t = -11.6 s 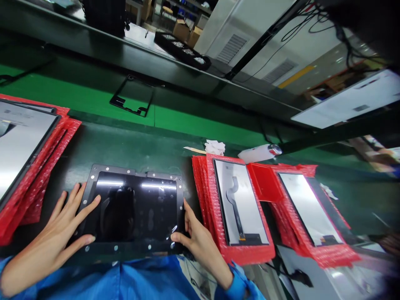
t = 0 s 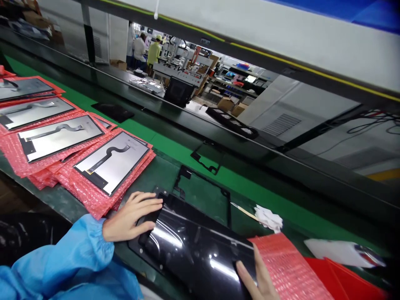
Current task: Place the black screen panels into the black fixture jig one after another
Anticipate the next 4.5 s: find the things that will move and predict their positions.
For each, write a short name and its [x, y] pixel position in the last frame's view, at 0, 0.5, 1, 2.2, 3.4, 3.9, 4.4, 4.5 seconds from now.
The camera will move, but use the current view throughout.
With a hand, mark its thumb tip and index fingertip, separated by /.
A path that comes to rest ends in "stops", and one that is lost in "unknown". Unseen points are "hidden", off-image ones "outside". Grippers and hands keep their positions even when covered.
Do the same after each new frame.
black screen panel: [199, 253] [188, 240] [185, 238] [188, 246] [183, 236] stops
left hand: [153, 224]/[162, 206] [154, 229]/[161, 208] [154, 229]/[159, 209] [149, 231]/[158, 210] [163, 212]/[165, 192] [143, 234]/[155, 209] [146, 234]/[156, 209] [147, 233]/[157, 209]

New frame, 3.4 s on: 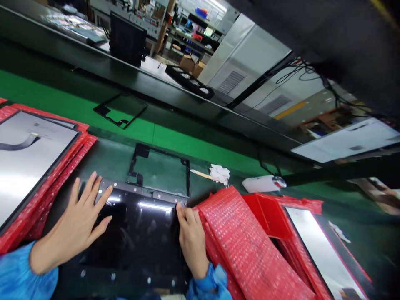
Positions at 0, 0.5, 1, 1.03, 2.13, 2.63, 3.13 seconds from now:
black screen panel: [136, 233] [135, 233] [137, 230] [138, 230] [175, 148] [142, 125] [142, 125]
thin black plastic bezel: [121, 109] [121, 109] [121, 109] [121, 109] [121, 109] [73, 92] [115, 85]
red bubble wrap sleeve: [251, 248] [251, 248] [251, 248] [251, 248] [251, 248] [251, 248] [254, 260]
left hand: [112, 213]/[113, 187] [85, 252]/[98, 216] [92, 248]/[101, 214] [94, 247]/[102, 213] [141, 142]/[140, 136] [84, 105]/[77, 99] [111, 106]/[101, 103]
right hand: [185, 219]/[178, 201] [182, 273]/[189, 232] [176, 262]/[190, 225] [176, 258]/[190, 224] [204, 208]/[215, 181] unknown

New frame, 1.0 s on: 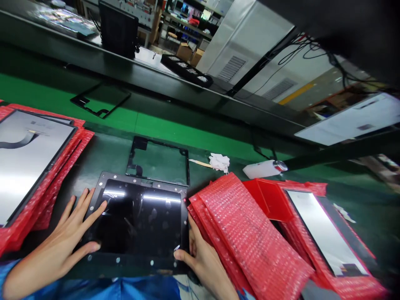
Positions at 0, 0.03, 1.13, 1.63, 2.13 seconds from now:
black screen panel: [139, 219] [139, 219] [168, 137] [136, 118] [136, 118]
thin black plastic bezel: [101, 99] [101, 99] [101, 99] [67, 91] [107, 79]
left hand: [97, 237]/[103, 206] [98, 236]/[103, 205] [135, 134]/[134, 129] [79, 103]/[72, 97] [105, 101]/[94, 100]
right hand: [178, 247]/[191, 212] [178, 244]/[191, 211] [197, 191]/[208, 165] unknown

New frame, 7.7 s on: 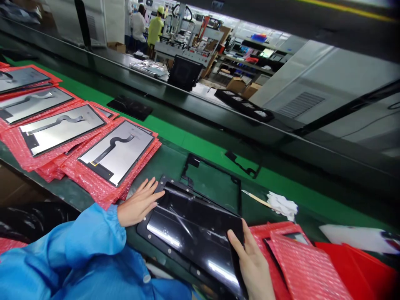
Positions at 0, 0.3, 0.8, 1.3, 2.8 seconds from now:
black screen panel: [195, 236] [197, 235] [185, 226] stops
left hand: [154, 202]/[165, 191] [155, 207]/[166, 198] [155, 223]/[167, 199] [166, 200]/[168, 183] [153, 222]/[164, 201]
right hand: [229, 229]/[243, 220] [229, 228]/[244, 219] [232, 232]/[239, 221] [243, 240]/[237, 223] [226, 278]/[239, 244]

